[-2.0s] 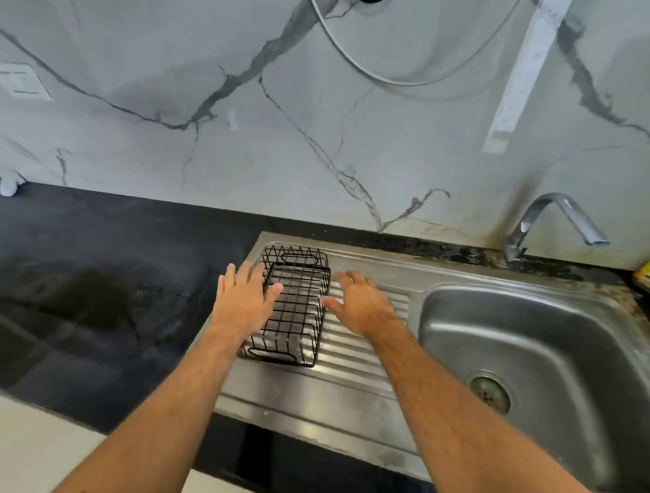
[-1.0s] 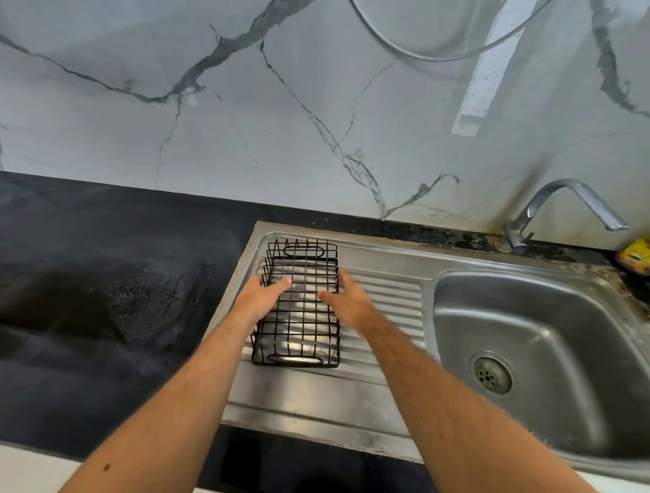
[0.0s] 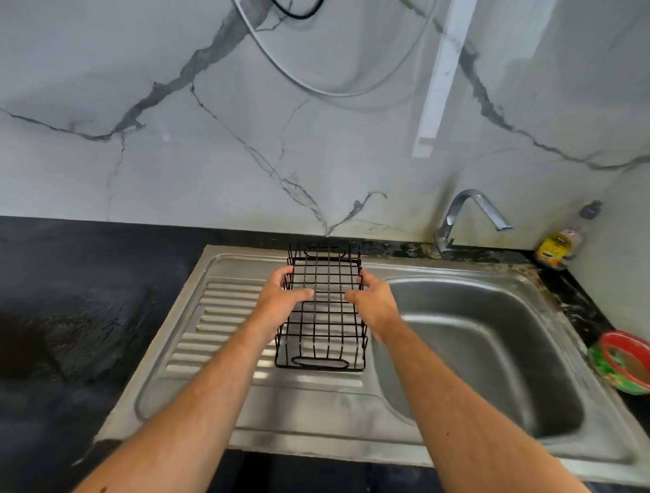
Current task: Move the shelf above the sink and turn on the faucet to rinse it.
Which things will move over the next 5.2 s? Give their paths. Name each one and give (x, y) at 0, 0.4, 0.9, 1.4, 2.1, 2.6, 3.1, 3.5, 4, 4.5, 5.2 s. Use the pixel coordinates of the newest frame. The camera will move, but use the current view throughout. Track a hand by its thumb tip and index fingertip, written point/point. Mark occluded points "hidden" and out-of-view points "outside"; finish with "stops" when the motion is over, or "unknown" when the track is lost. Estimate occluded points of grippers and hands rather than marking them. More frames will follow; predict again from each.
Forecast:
black wire basket shelf: (323, 307) (420, 317) (465, 327) (461, 307) (459, 314) (453, 306) (453, 310) (450, 311) (450, 309) (455, 309) (462, 307)
chrome faucet lever handle: (446, 245) (446, 245) (446, 245) (446, 245) (446, 245) (446, 245) (446, 245) (452, 244) (452, 242) (445, 240) (474, 239)
left hand: (315, 291)/(296, 265) (415, 307)/(392, 278) (454, 294)/(450, 292) (446, 300)/(458, 291) (446, 274)/(426, 268) (448, 272)/(437, 278) (443, 276)/(432, 281) (435, 276)/(433, 279) (436, 278)/(433, 281) (440, 280)/(439, 280) (447, 280)/(446, 279)
right hand: (345, 299)/(362, 271) (448, 309)/(459, 278) (500, 327)/(497, 296) (508, 282)/(495, 298) (492, 276)/(482, 304) (489, 280)/(489, 297) (463, 242)/(463, 246) (450, 240)/(453, 248) (445, 242)/(443, 244) (430, 252)/(433, 250) (481, 264)/(475, 271)

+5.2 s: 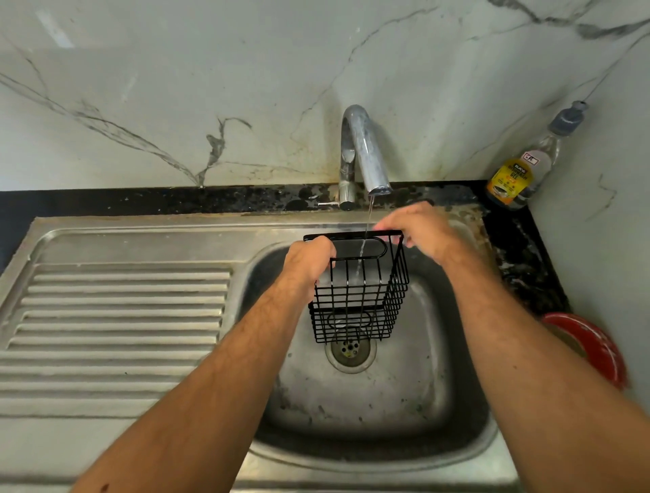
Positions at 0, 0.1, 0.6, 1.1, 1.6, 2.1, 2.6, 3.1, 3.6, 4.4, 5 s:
black wire basket shelf: (356, 286) (358, 287) (366, 285) (352, 284) (357, 289) (365, 287) (373, 277) (380, 274) (372, 270) (361, 273) (362, 273)
left hand: (329, 254)/(328, 253) (332, 256)/(332, 255) (342, 251)/(334, 248) (319, 255)/(316, 255) (337, 249)/(355, 232) (337, 233)/(351, 233) (336, 220)/(350, 227) (361, 203)/(372, 227) (371, 201)/(383, 215) (358, 208)/(354, 229) (368, 208)/(367, 221)
right hand: (385, 223)/(376, 235) (393, 234)/(382, 247) (407, 237)/(402, 247) (381, 230)/(374, 242) (358, 233)/(355, 247) (359, 227)/(361, 227) (366, 226)/(363, 226) (391, 225)/(384, 228) (374, 206)/(378, 223) (406, 218)/(408, 225) (391, 222)/(397, 243)

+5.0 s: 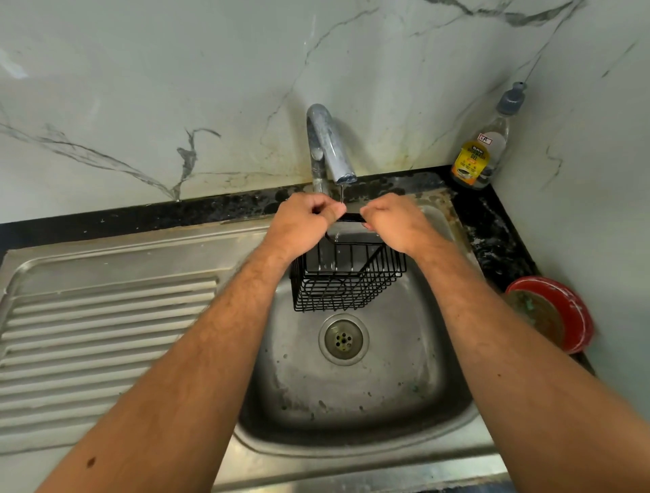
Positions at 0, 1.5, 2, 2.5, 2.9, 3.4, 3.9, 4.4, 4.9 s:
black wire basket shelf: (343, 263) (323, 262) (325, 256) (332, 254) (340, 257) (348, 258) (349, 256) (353, 264) (345, 260)
left hand: (340, 200)/(342, 213) (308, 215)/(309, 240) (305, 212)/(309, 238) (322, 213)/(320, 237) (336, 215)/(327, 240) (319, 211)/(318, 230) (319, 195)/(330, 216) (342, 203)/(349, 213) (347, 215)/(348, 220)
right hand: (364, 211)/(372, 230) (350, 212)/(344, 219) (344, 202)/(338, 203) (360, 208)/(357, 217) (352, 225)/(348, 222) (376, 222)/(367, 226) (382, 231)/(378, 237) (368, 221)/(362, 236) (351, 205)/(358, 227)

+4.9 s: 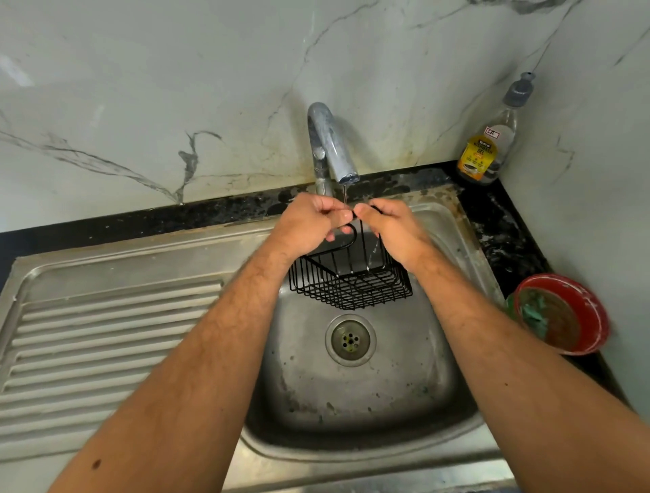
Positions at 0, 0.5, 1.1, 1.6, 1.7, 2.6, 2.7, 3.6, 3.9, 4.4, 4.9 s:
black wire basket shelf: (350, 261) (347, 274) (340, 278) (340, 283) (340, 283) (347, 286) (349, 287) (361, 286) (362, 289) (352, 291) (357, 293)
left hand: (351, 215)/(352, 220) (299, 206)/(317, 221) (274, 235)/(292, 234) (276, 230)/(291, 226) (278, 222)/(291, 218) (315, 207)/(312, 202) (322, 206)/(318, 201) (331, 181)/(352, 197) (338, 183)/(351, 205) (289, 195)/(319, 203) (289, 224)/(300, 239)
right hand: (355, 205)/(362, 227) (386, 201)/(396, 223) (343, 199)/(344, 208) (340, 193)/(341, 200) (347, 192)/(346, 200) (374, 198)/(365, 215) (378, 193)/(367, 211) (409, 227)/(390, 227) (407, 235)/(388, 234) (386, 218)/(371, 215) (349, 194)/(340, 201)

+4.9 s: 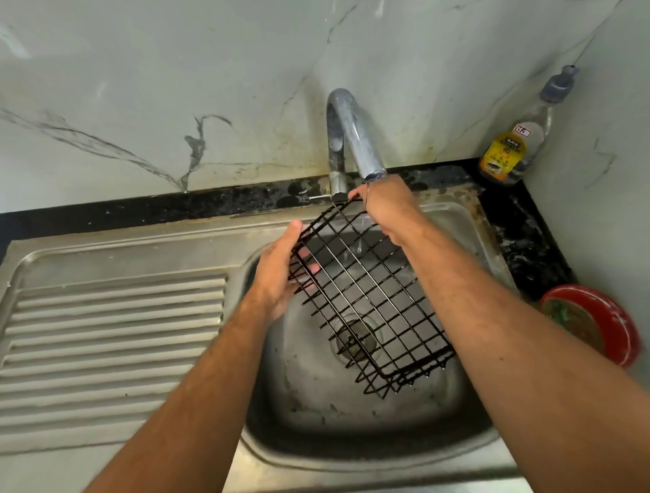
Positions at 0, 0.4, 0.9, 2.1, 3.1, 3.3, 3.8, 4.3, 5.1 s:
black wire basket shelf: (370, 296) (380, 294) (376, 270) (353, 276) (362, 247) (357, 249) (350, 259) (353, 288) (374, 294)
left hand: (303, 221)/(311, 236) (359, 269)/(339, 222) (331, 265)/(303, 236) (291, 252)/(293, 270) (305, 221)/(297, 224) (290, 222)/(295, 234) (280, 228)/(288, 249) (367, 251)/(339, 209) (356, 235)/(346, 240)
right hand: (366, 190)/(355, 197) (330, 205)/(323, 214) (368, 212)/(380, 231) (372, 198)/(369, 201) (421, 213)/(417, 194) (408, 201)/(408, 191) (386, 195)/(391, 207) (340, 236)/(341, 197) (356, 210)/(351, 192)

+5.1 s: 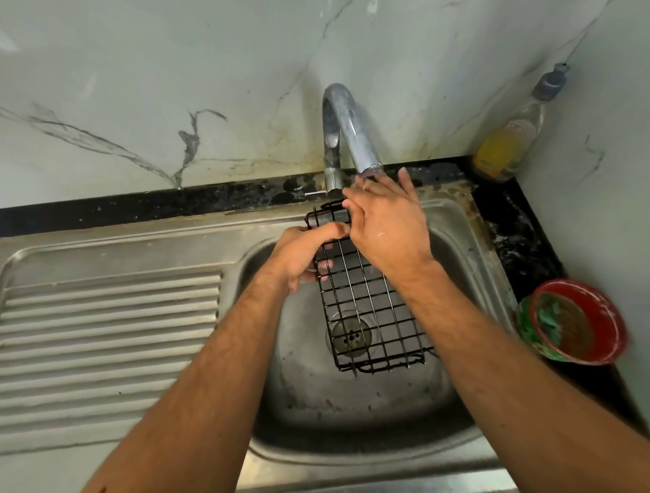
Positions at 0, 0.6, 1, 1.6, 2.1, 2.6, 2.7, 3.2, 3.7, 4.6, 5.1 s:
black wire basket shelf: (370, 289) (360, 290) (359, 280) (363, 263) (378, 287) (369, 274) (364, 270) (372, 258) (343, 264) (316, 265) (348, 269)
left hand: (352, 230)/(342, 236) (325, 236)/(320, 247) (325, 235)/(320, 241) (299, 240)/(295, 237) (344, 271)/(324, 241) (340, 258)/(302, 243) (336, 254)/(297, 240) (327, 250)/(313, 253) (304, 261)/(297, 266) (274, 294)/(264, 281) (269, 265)/(289, 291)
right hand: (351, 206)/(347, 188) (350, 262)/(341, 242) (343, 222)/(342, 180) (333, 232)/(339, 176) (333, 252)/(318, 217) (329, 243)/(316, 216) (327, 239)/(322, 211) (318, 228)/(326, 187) (338, 227)/(340, 182) (351, 191)/(347, 174) (382, 190)/(374, 191)

